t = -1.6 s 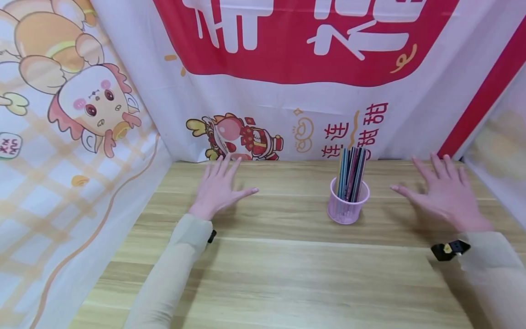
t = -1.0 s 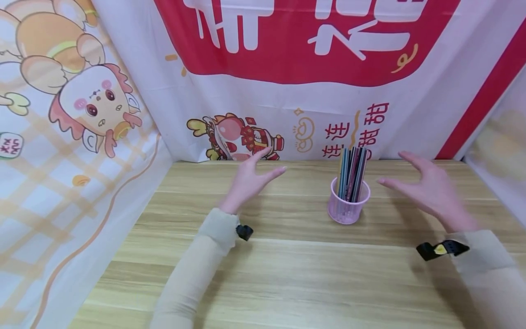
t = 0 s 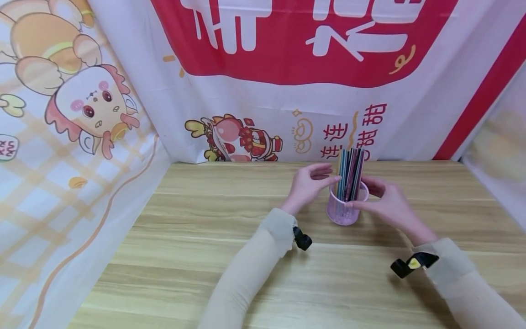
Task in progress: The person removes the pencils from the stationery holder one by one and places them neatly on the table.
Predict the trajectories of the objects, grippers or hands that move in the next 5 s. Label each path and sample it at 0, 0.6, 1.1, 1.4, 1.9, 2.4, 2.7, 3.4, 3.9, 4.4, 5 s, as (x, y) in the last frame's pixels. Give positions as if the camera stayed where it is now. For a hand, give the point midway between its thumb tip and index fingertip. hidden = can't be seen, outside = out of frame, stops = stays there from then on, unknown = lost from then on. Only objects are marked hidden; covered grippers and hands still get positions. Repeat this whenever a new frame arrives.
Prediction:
yellow pencil: (338, 180) (338, 181) (335, 176) (327, 165) (317, 158) (309, 175) (305, 183) (307, 198) (309, 208) stops
left hand: (331, 171) (335, 172) (330, 167) (323, 155) (311, 148) (304, 163) (301, 168) (302, 183) (304, 191) (303, 194) (304, 184)

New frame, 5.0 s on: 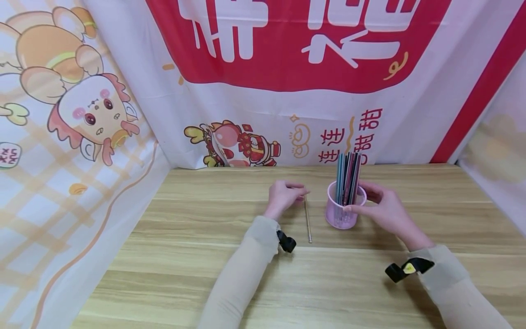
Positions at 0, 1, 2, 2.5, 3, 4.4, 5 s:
teal pencil: hidden hidden (339, 183) (339, 183) (338, 180) (329, 156) (302, 163)
left hand: (302, 188) (327, 170) (335, 177) (335, 174) (333, 170) (323, 147) (297, 154)

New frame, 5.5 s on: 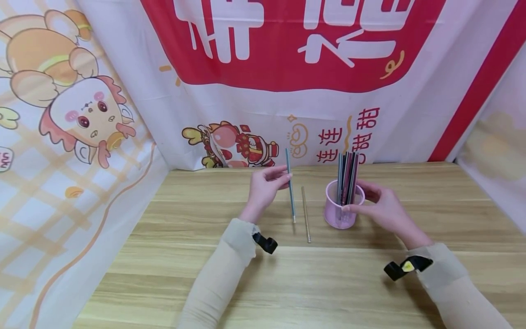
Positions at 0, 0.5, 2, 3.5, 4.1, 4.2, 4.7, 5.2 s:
teal pencil: (291, 186) (294, 203) (295, 214) stops
left hand: (286, 171) (289, 187) (292, 200) (295, 183) (324, 171) (326, 170) (333, 174) (336, 176)

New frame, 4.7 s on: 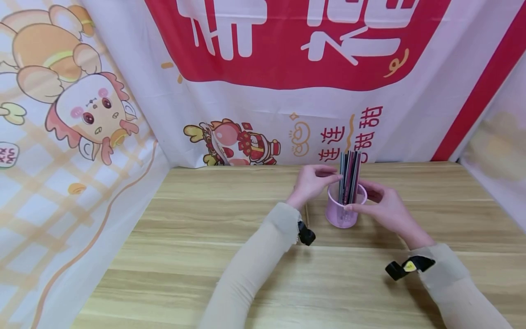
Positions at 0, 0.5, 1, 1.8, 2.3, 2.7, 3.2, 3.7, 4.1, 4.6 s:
teal pencil: (341, 181) (341, 181) (342, 180) (337, 178) (332, 170) (327, 164) (310, 158) (290, 162) (285, 176) (286, 200)
left hand: (335, 173) (338, 175) (338, 176) (332, 168) (328, 160) (322, 151) (304, 146) (285, 152) (281, 164) (282, 183)

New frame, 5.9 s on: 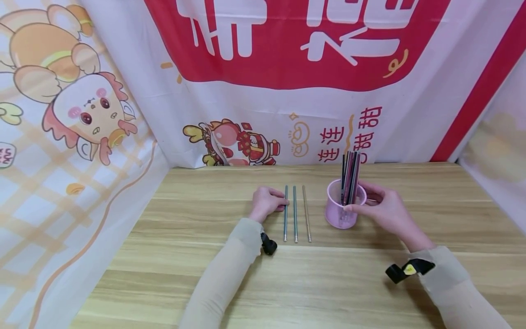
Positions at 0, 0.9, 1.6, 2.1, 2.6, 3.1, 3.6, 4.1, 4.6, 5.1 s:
teal pencil: (286, 213) (287, 197) stops
black pencil: hidden hidden (343, 181) (343, 181) (343, 182) (338, 178) (336, 174) (336, 167) (325, 152) (301, 153)
left hand: (283, 199) (293, 172) (329, 163) (336, 173) (340, 178) (335, 170) (332, 165) (331, 157) (319, 145) (296, 145)

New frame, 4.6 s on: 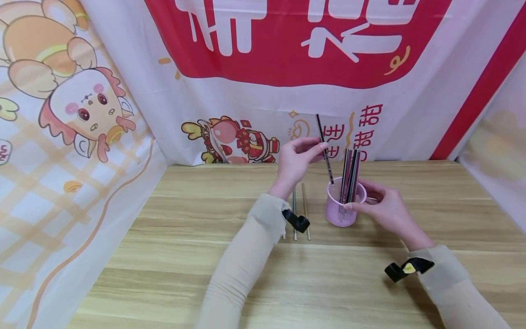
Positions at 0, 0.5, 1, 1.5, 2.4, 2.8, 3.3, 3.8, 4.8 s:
black pencil: (325, 150) (301, 150) (283, 169) (276, 195) (274, 208) (274, 210) (275, 211) (277, 200) (277, 200)
left hand: (319, 143) (296, 143) (279, 156) (272, 179) (272, 194) (272, 196) (272, 196) (273, 181) (333, 169)

